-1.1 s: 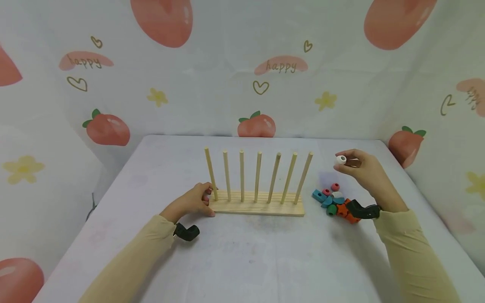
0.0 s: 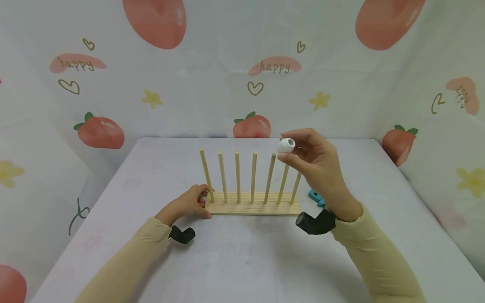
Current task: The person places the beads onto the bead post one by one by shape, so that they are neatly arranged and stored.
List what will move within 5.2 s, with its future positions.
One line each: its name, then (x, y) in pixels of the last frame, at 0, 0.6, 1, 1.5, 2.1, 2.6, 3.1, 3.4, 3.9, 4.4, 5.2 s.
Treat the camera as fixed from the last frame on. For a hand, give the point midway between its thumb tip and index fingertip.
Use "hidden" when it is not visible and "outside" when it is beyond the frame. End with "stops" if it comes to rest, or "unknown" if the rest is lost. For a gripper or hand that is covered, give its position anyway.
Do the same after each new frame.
white oval bead: (286, 146) (244, 139) (238, 146) (237, 149) (238, 200) stops
right hand: (279, 147) (236, 143) (232, 149) (231, 152) (230, 153) (238, 146) (277, 133) (304, 130) (330, 135) (331, 156) (330, 190)

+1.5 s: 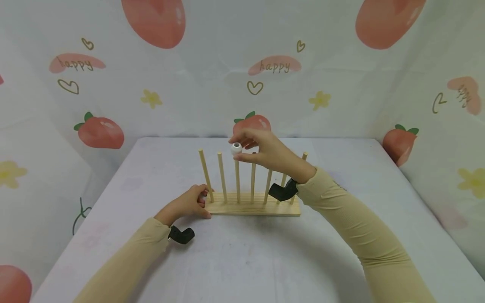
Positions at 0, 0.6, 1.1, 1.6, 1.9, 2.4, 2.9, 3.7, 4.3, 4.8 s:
white oval bead: (236, 149) (238, 201) stops
right hand: (230, 152) (230, 153) (237, 146) (276, 134) (303, 130) (330, 135) (331, 156) (330, 190) stops

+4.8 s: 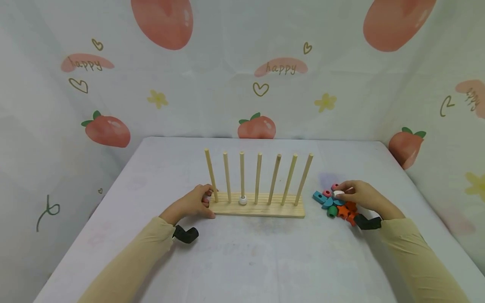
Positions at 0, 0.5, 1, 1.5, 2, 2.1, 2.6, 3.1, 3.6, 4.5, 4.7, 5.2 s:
white oval bead: (338, 194) (343, 185) (340, 162) (331, 147) (309, 141) (303, 141) (270, 140) (251, 134) (243, 141) (241, 148) (241, 149) (243, 196)
right hand: (334, 196) (337, 186) (335, 161) (329, 147) (306, 143) (300, 142) (267, 142) (248, 135) (240, 142) (236, 148) stops

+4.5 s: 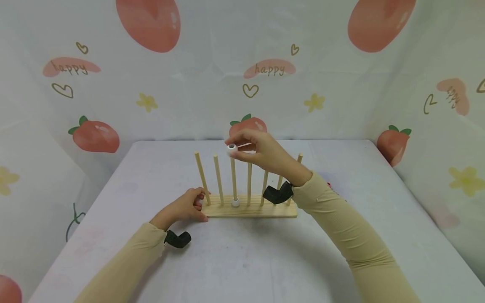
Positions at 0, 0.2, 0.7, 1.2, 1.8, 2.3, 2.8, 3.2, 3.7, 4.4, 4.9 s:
white oval bead: (232, 150) (232, 151) (235, 198) stops
right hand: (226, 150) (227, 151) (227, 152) (233, 147) (266, 145) (309, 150) (322, 173) (320, 194) (323, 209) (322, 215) (322, 215)

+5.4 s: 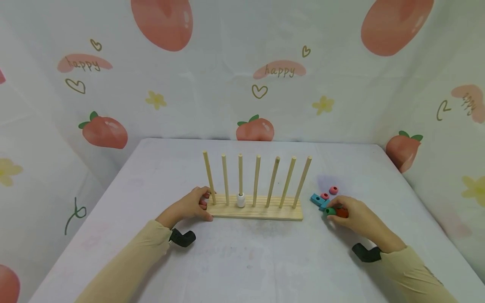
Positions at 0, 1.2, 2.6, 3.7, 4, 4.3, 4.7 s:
green bead: (330, 211) (330, 174) (300, 155) (240, 141) (237, 146) (240, 147) (240, 150)
right hand: (327, 215) (327, 178) (299, 156) (235, 142) (233, 148) stops

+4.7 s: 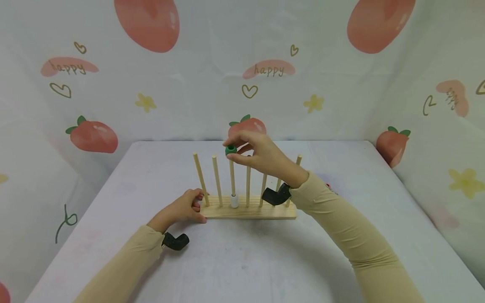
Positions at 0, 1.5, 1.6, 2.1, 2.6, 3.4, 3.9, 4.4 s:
green bead: (231, 151) (234, 192) stops
right hand: (224, 153) (232, 145) (237, 144) (278, 141) (330, 144) (335, 186) (336, 204) (335, 206)

